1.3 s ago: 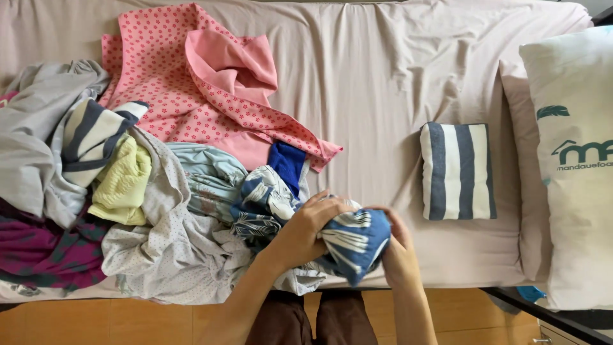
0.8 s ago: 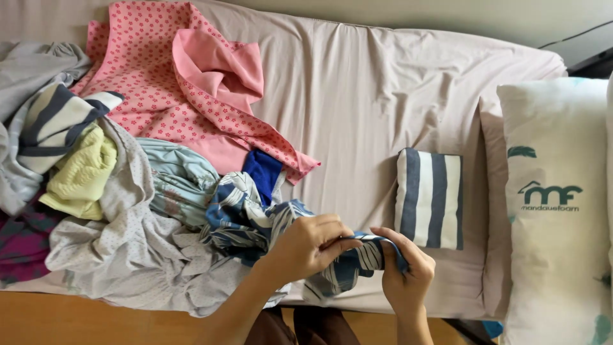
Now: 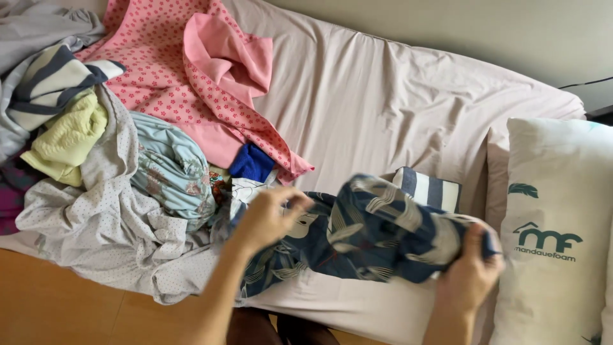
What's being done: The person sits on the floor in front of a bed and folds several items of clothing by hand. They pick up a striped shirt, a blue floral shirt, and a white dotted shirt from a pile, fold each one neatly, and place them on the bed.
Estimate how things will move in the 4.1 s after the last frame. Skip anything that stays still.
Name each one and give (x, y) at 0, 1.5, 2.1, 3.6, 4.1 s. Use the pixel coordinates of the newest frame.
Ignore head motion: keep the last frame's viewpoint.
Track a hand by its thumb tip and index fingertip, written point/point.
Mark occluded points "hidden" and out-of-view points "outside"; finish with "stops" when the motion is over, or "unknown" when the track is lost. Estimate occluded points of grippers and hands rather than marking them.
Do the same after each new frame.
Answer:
blue floral leaf-print shirt: (359, 235) (283, 256) (266, 253) (277, 253) (273, 245)
left hand: (311, 206)/(308, 203) (306, 321)/(302, 284) (317, 289)/(320, 267) (327, 301)/(345, 276) (289, 320)/(292, 281)
right hand: (481, 225)/(469, 223) (355, 265)/(350, 253) (352, 290)/(345, 276) outside (309, 277)/(312, 264)

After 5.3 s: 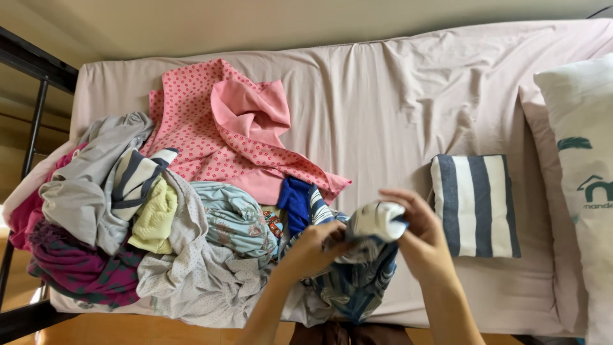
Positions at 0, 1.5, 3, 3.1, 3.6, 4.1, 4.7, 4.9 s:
blue floral leaf-print shirt: (356, 264) (374, 230) (390, 203) (404, 190) (372, 213) (367, 236) (378, 243) (378, 246)
left hand: (349, 245)/(350, 229) (340, 215)/(342, 210) (414, 253)/(390, 206) (375, 240)/(368, 208) (221, 206)/(210, 200) (213, 228)/(193, 215) (194, 267)/(192, 266) (188, 262)/(185, 258)
right hand: (386, 225)/(384, 194) (487, 159)/(473, 144) (518, 153)/(500, 120) (553, 144)/(541, 109) (594, 141)/(583, 129) (550, 207)/(540, 170) outside outside/(608, 171)

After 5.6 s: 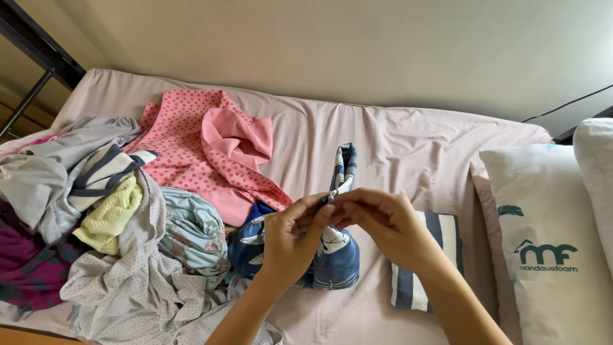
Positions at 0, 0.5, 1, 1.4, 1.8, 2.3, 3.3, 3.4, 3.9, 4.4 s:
blue floral leaf-print shirt: (326, 247) (320, 243) (313, 145) (328, 183) (344, 180) (377, 203) (326, 217) (325, 217) (322, 224) (336, 206)
left hand: (330, 210)/(331, 195) (303, 219)/(312, 208) (251, 83)/(242, 74) (316, 153)/(313, 146) (357, 172)/(326, 131) (303, 298)/(310, 294) (286, 213)/(279, 207) (287, 222)/(283, 216) (286, 232)/(291, 231) (295, 237)/(299, 229)
right hand: (350, 206)/(338, 199) (355, 238)/(344, 207) (426, 131)/(429, 117) (359, 171)/(371, 136) (368, 166)/(351, 136) (436, 115)/(419, 96) (317, 316)/(304, 296) (317, 320)/(303, 300) (315, 328)/(304, 309) (346, 262)/(336, 241)

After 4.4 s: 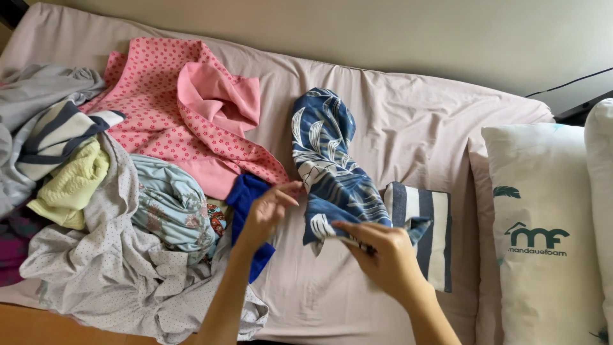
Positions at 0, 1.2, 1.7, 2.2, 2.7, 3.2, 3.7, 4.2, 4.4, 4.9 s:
blue floral leaf-print shirt: (337, 182) (318, 190) (333, 169) (345, 186) (357, 198) (356, 189) (362, 193) (360, 184) (359, 188) (363, 190)
left hand: (287, 211)/(292, 203) (293, 203)/(298, 200) (284, 171)/(286, 167) (286, 174)/(288, 176) (309, 197)/(298, 160) (320, 197)/(313, 194) (331, 211)/(332, 207) (292, 178)/(286, 169) (284, 169)/(279, 166) (277, 178)/(269, 180)
right hand: (345, 243)/(336, 220) (361, 221)/(353, 226) (382, 208)/(380, 197) (415, 185)/(409, 169) (432, 177)/(416, 178) (428, 174)/(401, 168) (425, 181)/(395, 177) (446, 184)/(414, 178) (450, 186)/(417, 180) (463, 177)/(434, 171)

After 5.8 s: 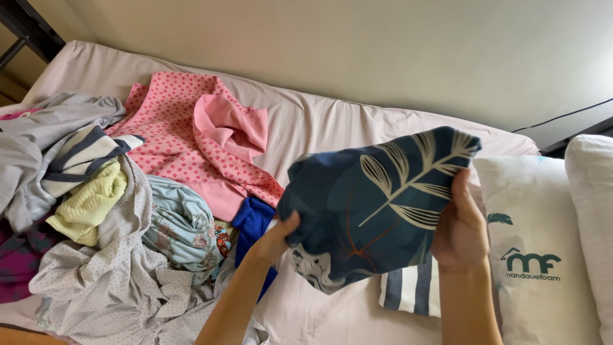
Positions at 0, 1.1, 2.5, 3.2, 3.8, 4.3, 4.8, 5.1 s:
blue floral leaf-print shirt: (369, 209) (350, 170) (307, 282) (305, 256) (311, 260) (424, 263) (422, 253) (415, 254)
left hand: (294, 213)/(302, 203) (303, 120)/(306, 136) (278, 300)/(268, 288) (282, 264)/(273, 260) (300, 269)/(295, 275) (409, 242)/(425, 226) (423, 258)/(434, 236) (404, 270)/(406, 240)
right hand: (468, 174)/(436, 162) (395, 165)/(393, 151) (350, 309)/(349, 315) (332, 269)/(334, 270) (341, 269)/(342, 268) (413, 299)/(418, 297) (427, 284)/(466, 292) (411, 287)/(434, 281)

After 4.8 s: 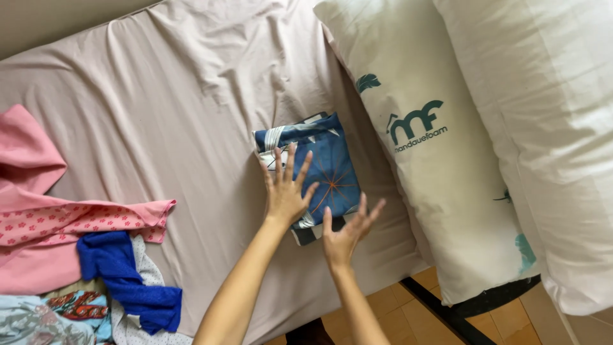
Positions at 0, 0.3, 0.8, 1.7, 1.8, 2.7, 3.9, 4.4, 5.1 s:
white dotted shirt: (144, 328) (144, 328) (144, 328) outside outside outside outside outside (143, 332)
left hand: (314, 179)/(308, 152) (297, 208)/(281, 176) outside/(45, 344) outside outside outside outside outside outside/(103, 327)
right hand: (326, 208)/(366, 194) (318, 214)/(340, 191) (209, 272)/(234, 241) outside (9, 331)/(3, 320) (35, 333)/(5, 320) outside/(53, 315) outside/(122, 318) (107, 335)/(89, 324)

